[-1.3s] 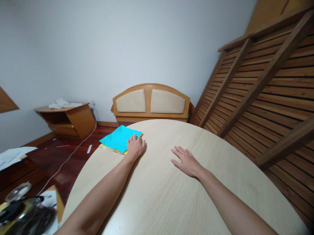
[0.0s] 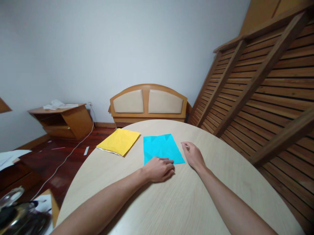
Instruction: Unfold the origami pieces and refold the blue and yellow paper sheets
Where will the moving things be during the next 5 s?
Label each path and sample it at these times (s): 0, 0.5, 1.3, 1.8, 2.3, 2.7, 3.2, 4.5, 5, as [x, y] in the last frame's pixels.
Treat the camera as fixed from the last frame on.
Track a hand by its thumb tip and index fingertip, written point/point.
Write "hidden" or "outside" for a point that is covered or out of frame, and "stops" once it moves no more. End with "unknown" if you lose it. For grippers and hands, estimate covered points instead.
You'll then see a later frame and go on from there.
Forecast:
blue paper sheet: [163, 149] [175, 164] [172, 166] [171, 164] [168, 159] [168, 158] [169, 157] [170, 150] [169, 149]
left hand: [174, 172]/[173, 172] [171, 162]/[172, 160] [168, 162]/[166, 149] [162, 155]/[159, 145] [167, 160]/[166, 150] [161, 155]/[157, 145] [168, 163]/[167, 151] [167, 166]/[168, 153] [168, 164]/[167, 154]
right hand: [183, 143]/[180, 143] [170, 158]/[169, 150] [167, 154]/[167, 146] [170, 156]/[173, 147] [168, 161]/[166, 151] [170, 164]/[171, 149] [173, 160]/[174, 148] [172, 168]/[170, 153] [172, 167]/[170, 154]

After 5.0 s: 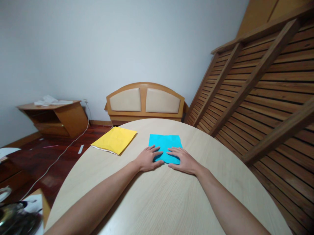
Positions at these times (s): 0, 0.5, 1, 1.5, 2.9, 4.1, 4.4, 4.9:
blue paper sheet: [165, 148] [166, 147] [166, 148] [166, 146] [169, 150] [169, 156] [168, 154] [167, 154]
left hand: [164, 163]/[164, 152] [164, 161]/[164, 155] [158, 165]/[162, 156] [150, 157]/[156, 154] [161, 158]/[166, 147] [167, 168]/[171, 157] [165, 163]/[166, 152] [160, 156]/[158, 145]
right hand: [168, 166]/[166, 153] [169, 164]/[167, 153] [178, 162]/[170, 153] [180, 156]/[176, 154] [181, 148]/[181, 141] [175, 154]/[174, 146] [173, 153]/[172, 145] [170, 157]/[170, 148]

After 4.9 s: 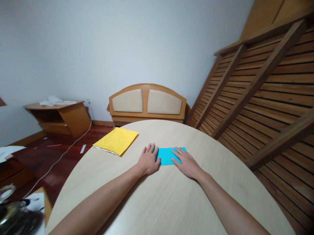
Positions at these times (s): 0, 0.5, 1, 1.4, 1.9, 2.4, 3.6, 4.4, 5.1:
blue paper sheet: [168, 156] [168, 153] [167, 152] [167, 151] [169, 150] [167, 152] [169, 147] [173, 164] [169, 164]
left hand: [161, 159]/[160, 147] [167, 167]/[171, 157] [166, 164]/[166, 163] [165, 163]/[163, 164] [164, 164]/[162, 165] [166, 169]/[168, 161] [163, 154]/[162, 147] [159, 155]/[164, 153] [161, 154]/[167, 154]
right hand: [171, 159]/[172, 150] [173, 159]/[170, 153] [171, 162]/[168, 157] [170, 161]/[169, 162] [174, 161]/[170, 159] [176, 158]/[172, 157] [177, 152]/[177, 154] [177, 156]/[176, 155] [175, 152]/[174, 148]

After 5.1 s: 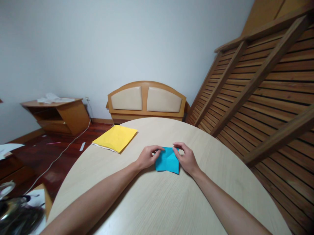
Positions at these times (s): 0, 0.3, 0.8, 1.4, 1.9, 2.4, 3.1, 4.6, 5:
blue paper sheet: [168, 161] [168, 157] [166, 153] [167, 157] [166, 152] [166, 151] [169, 150] [169, 165] [165, 150]
left hand: [160, 151]/[165, 151] [161, 151]/[165, 146] [161, 147]/[162, 148] [161, 147]/[161, 150] [159, 145]/[159, 146] [160, 145]/[157, 148] [159, 146]/[158, 149] [163, 152]/[163, 154] [157, 142]/[158, 144]
right hand: [173, 149]/[172, 145] [172, 147]/[172, 147] [173, 146]/[171, 147] [170, 149]/[169, 145] [170, 149]/[170, 146] [170, 150]/[170, 145] [174, 147]/[174, 145] [171, 149]/[170, 151] [170, 150]/[171, 148]

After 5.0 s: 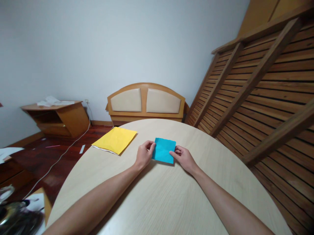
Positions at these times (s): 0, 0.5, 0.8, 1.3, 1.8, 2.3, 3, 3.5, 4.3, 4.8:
left hand: [156, 143]/[157, 145] [156, 142]/[154, 145] [156, 142]/[154, 145] [156, 146]/[156, 148] [161, 151]/[161, 152] [162, 151]/[163, 153] [160, 150]/[161, 152] [149, 142]/[148, 140] [163, 161]/[164, 156] [161, 155]/[160, 157]
right hand: [169, 151]/[170, 149] [170, 151]/[170, 149] [170, 151]/[169, 151] [176, 147]/[176, 140] [172, 150]/[170, 142] [174, 149]/[170, 144] [174, 151]/[171, 150] [173, 160]/[166, 156] [175, 158]/[170, 154] [176, 155]/[173, 154]

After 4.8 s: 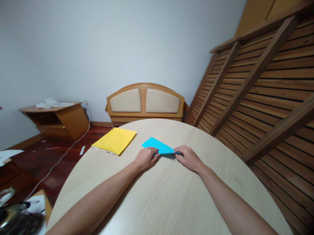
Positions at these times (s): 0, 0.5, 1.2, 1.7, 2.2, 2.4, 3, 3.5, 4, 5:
blue paper sheet: [159, 147] [161, 150] [163, 153] [165, 156] [166, 157] [166, 155] stops
left hand: [160, 155]/[159, 156] [158, 153]/[159, 152] [163, 162]/[166, 162] [163, 166]/[167, 156] [163, 165]/[168, 157] [163, 163]/[167, 154] [162, 163]/[164, 153] [162, 166]/[165, 154] [163, 166]/[166, 155] [163, 168]/[166, 159]
right hand: [176, 155]/[173, 153] [175, 151]/[176, 154] [166, 159]/[163, 153] [167, 161]/[167, 148] [168, 158]/[168, 148] [168, 157]/[169, 148] [169, 159]/[166, 154] [169, 157]/[171, 146] [169, 160]/[169, 149] [171, 160]/[168, 155]

